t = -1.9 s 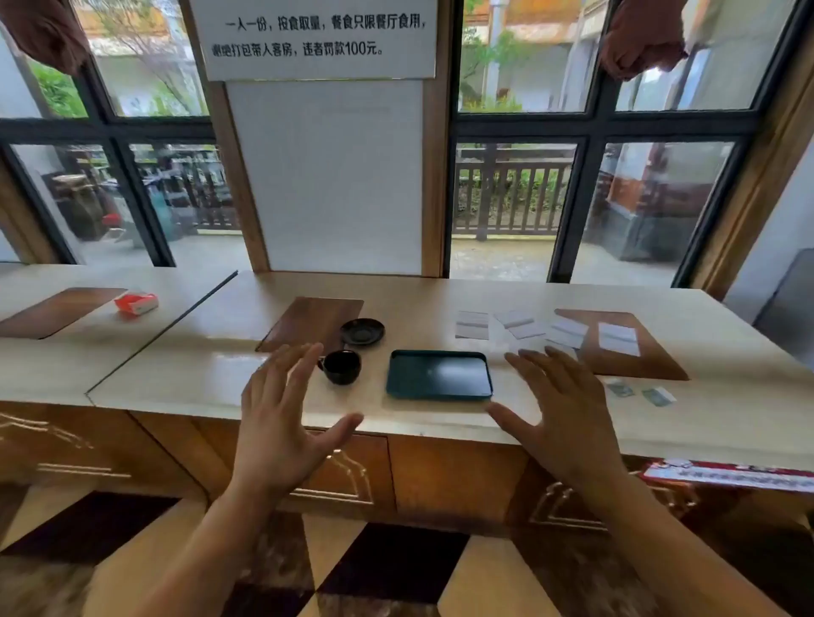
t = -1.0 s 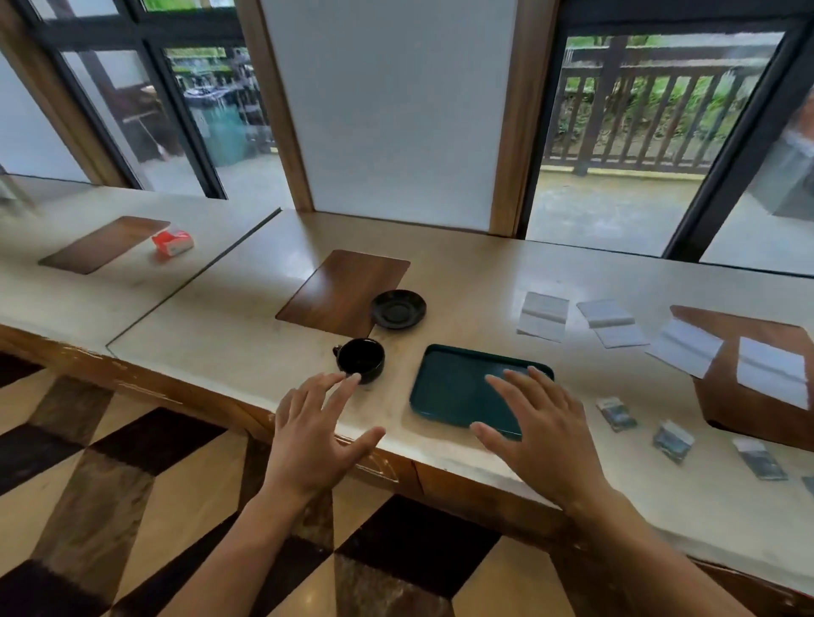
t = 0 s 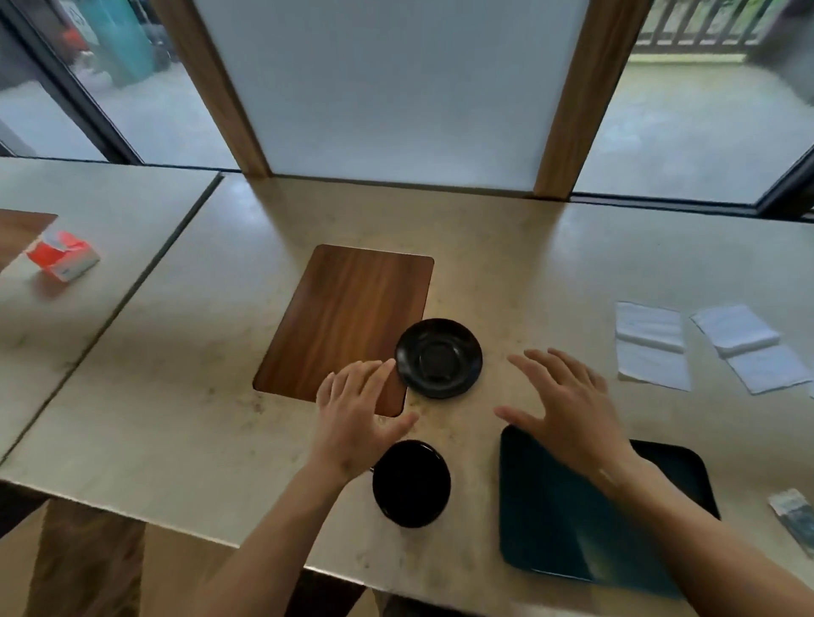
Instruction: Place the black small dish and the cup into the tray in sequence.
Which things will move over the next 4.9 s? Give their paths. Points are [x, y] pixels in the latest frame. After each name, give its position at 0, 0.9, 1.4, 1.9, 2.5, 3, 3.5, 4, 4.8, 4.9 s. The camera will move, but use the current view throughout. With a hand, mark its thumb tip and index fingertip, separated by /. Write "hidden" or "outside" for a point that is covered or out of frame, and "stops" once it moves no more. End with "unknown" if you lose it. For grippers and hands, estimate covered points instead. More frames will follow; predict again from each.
small black dish: [439, 357] [438, 357] [438, 356] [475, 355] [561, 438] [566, 493] [564, 500] [563, 501] [548, 512] [548, 512]
left hand: [415, 408]/[390, 359] [415, 390]/[394, 336] [418, 397]/[398, 336] [453, 394]/[430, 330] [527, 483]/[503, 391] [531, 537]/[506, 442] [527, 542]/[503, 447] [500, 523]/[479, 429] [367, 473]/[374, 448] [367, 465]/[373, 452]
right hand: [499, 407]/[513, 354] [458, 394]/[474, 335] [456, 395]/[474, 331] [492, 401]/[514, 327] [583, 503]/[608, 408] [587, 555]/[606, 454] [582, 556]/[602, 459] [558, 551]/[579, 448] [407, 533]/[435, 446] [403, 531]/[437, 446]

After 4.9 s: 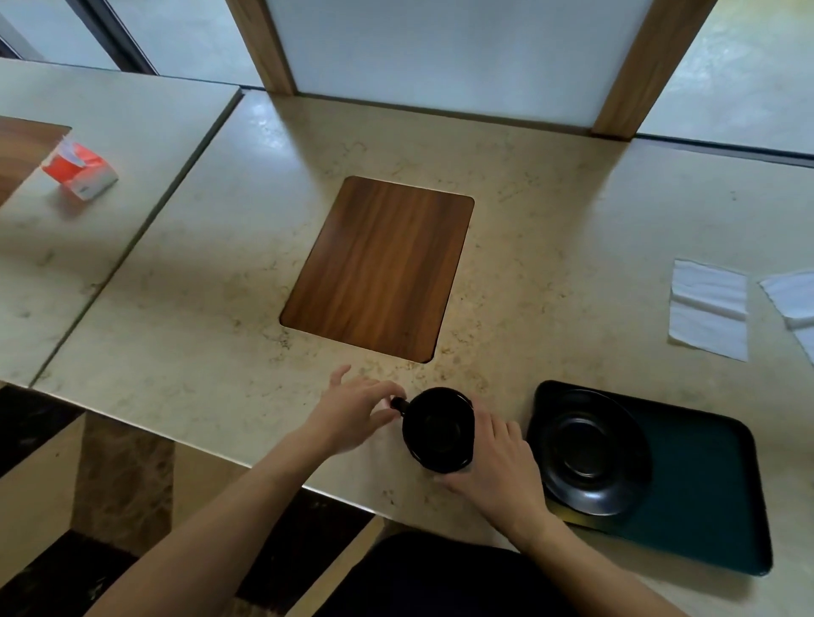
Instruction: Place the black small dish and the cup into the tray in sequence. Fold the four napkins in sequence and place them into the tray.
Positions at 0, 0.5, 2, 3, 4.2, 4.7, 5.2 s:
black cup: [439, 429] [448, 416] [596, 447] [591, 445] [574, 452] stops
left hand: [398, 407]/[404, 394] [405, 398]/[410, 392] [555, 429]/[552, 415] [553, 426]/[551, 411] [742, 374]/[731, 352] [725, 322]/[716, 302] [688, 298]/[687, 285]
right hand: [432, 472]/[471, 394] [440, 453]/[478, 377] [617, 504]/[641, 408] [610, 498]/[645, 406] outside [811, 345]/[804, 318] [743, 321]/[744, 308]

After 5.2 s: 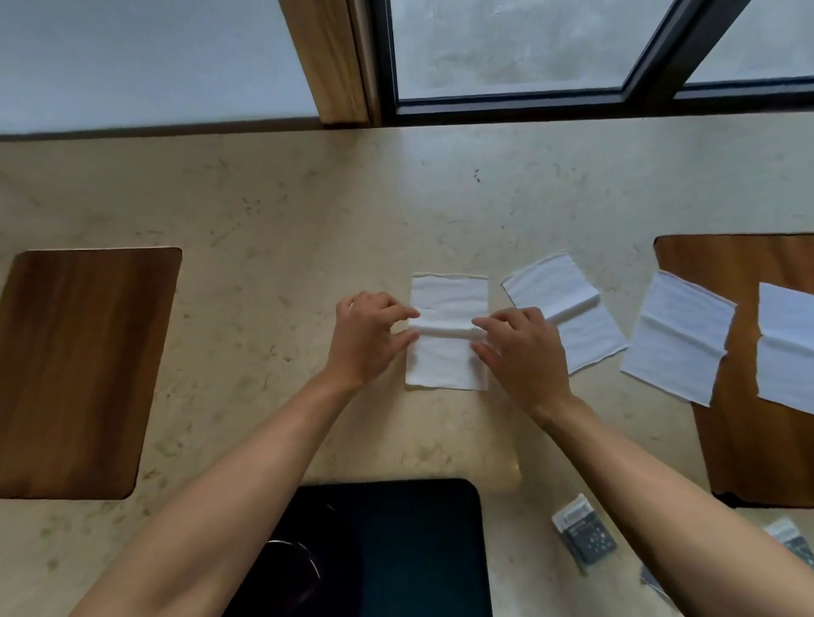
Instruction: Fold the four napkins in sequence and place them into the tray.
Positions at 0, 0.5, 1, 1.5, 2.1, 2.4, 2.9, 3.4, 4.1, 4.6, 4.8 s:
white paper napkin: [448, 331] [447, 331] [431, 351] [414, 369] [415, 364] [423, 367] [423, 367] [423, 367] [423, 367] hidden hidden
white paper napkin: [568, 310] [568, 310] [568, 310] [568, 310] [568, 310] [568, 310] [559, 311] [555, 312] [457, 343] [415, 368] [415, 366]
left hand: [415, 332]/[413, 315] [420, 328]/[415, 324] [402, 320]/[399, 321] [389, 355]/[383, 333] [389, 350]/[381, 323] [426, 338]/[419, 320] [543, 325]/[531, 309] [532, 307]/[530, 308] [417, 317]/[419, 316] [381, 374]/[376, 342] [380, 367]/[375, 333]
right hand: [478, 343]/[481, 325] [474, 330]/[478, 329] [459, 341]/[468, 339] [441, 354]/[448, 350] [445, 350]/[456, 338] [500, 334]/[509, 313] [586, 313]/[586, 291] [575, 304]/[579, 299] [485, 338]/[488, 339] [445, 352]/[447, 357] [445, 352]/[449, 353]

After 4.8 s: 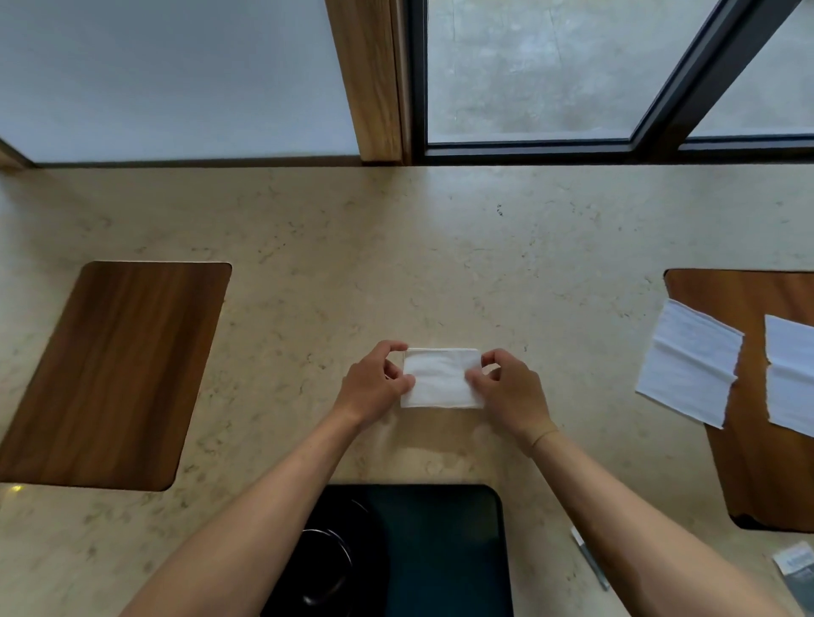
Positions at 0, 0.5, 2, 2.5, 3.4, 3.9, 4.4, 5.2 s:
white paper napkin: [689, 363] [689, 363] [689, 363] [689, 363] [685, 361] [698, 368] [619, 371] [442, 375]
left hand: [410, 377]/[406, 346] [416, 375]/[412, 344] [441, 369]/[437, 340] [604, 367]/[602, 338] [667, 346]/[665, 342] [689, 342]/[684, 337] [610, 349]/[601, 336] [408, 381]/[406, 384]
right hand: [470, 366]/[474, 367] [467, 368]/[476, 365] [501, 378]/[519, 353] [688, 398]/[708, 377] [724, 374]/[732, 374] [724, 373]/[737, 368] [648, 369]/[650, 364] [474, 376]/[477, 366]

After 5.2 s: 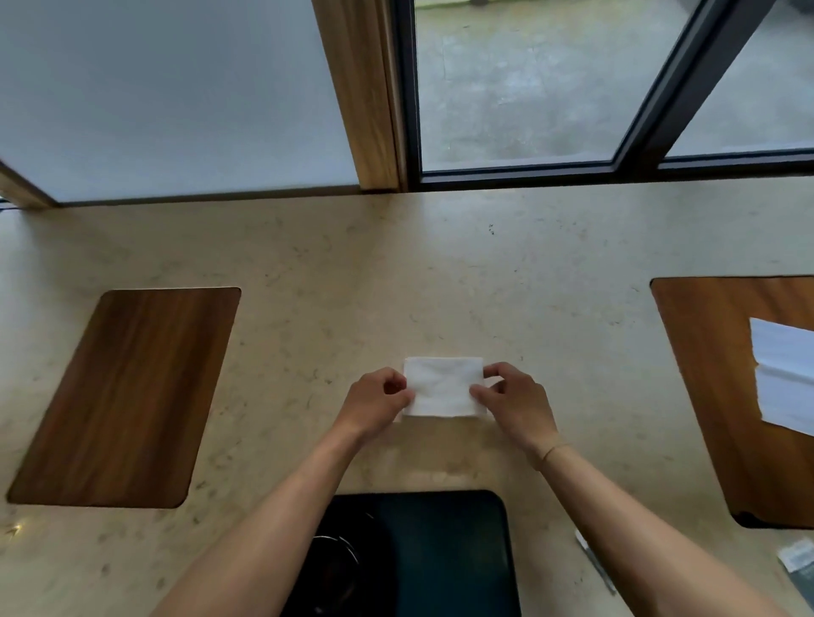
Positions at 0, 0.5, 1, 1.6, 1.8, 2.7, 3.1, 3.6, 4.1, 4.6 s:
white paper napkin: [785, 374] [785, 374] [785, 374] [785, 374] [785, 374] [785, 374] [785, 374] [787, 380] [786, 383] [631, 362]
left hand: [411, 392]/[410, 394] [409, 391]/[407, 391] [404, 395]/[403, 388] [431, 380]/[426, 372] [478, 378]/[475, 371] [742, 379]/[737, 358] [781, 371]/[766, 350] [776, 359]/[765, 357] [778, 366]/[766, 348] [608, 346]/[608, 343]
right hand: [474, 385]/[476, 376] [465, 383]/[472, 369] [461, 387]/[478, 354] [495, 387]/[509, 363] [540, 390]/[551, 368] outside outside outside outside [677, 370]/[678, 370]

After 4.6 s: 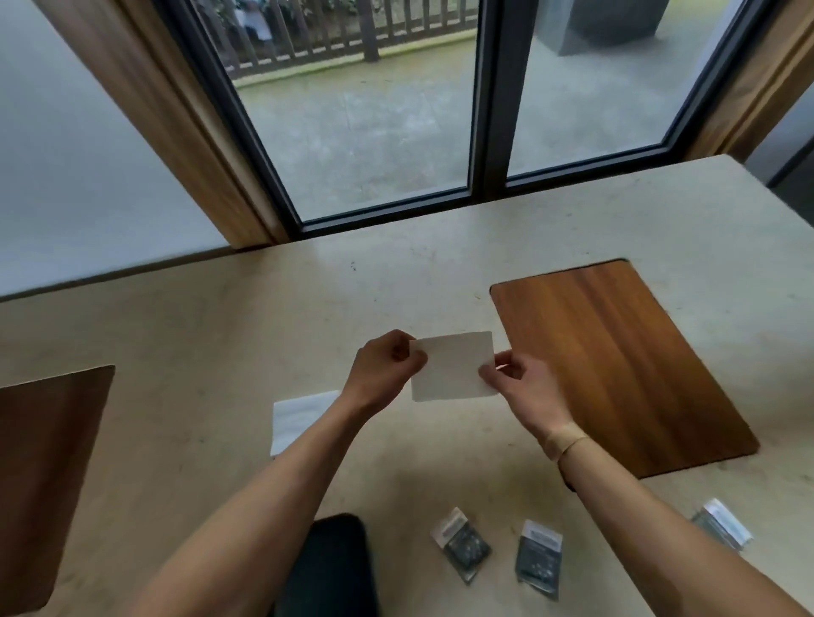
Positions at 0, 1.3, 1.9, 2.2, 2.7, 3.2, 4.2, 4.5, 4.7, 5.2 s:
white paper napkin: [453, 365] [311, 421] [313, 423] [314, 423] [316, 422] [315, 423] [316, 424] [319, 425] [316, 427] [304, 444]
left hand: [420, 356]/[421, 354] [279, 435]/[276, 422] [280, 440]/[272, 424] [283, 440]/[273, 422] [284, 439]/[275, 423] [281, 417]/[272, 400] [284, 418]/[281, 405] [284, 419]/[284, 413] [282, 422]/[279, 418] [266, 434]/[259, 433]
right hand: [481, 365]/[485, 365] [333, 412]/[335, 409] [333, 417]/[342, 404] [335, 419]/[345, 399] [338, 420]/[348, 398] [330, 413]/[346, 380] [336, 407]/[334, 389] [336, 408]/[339, 404] [334, 412]/[336, 408] [322, 426]/[329, 423]

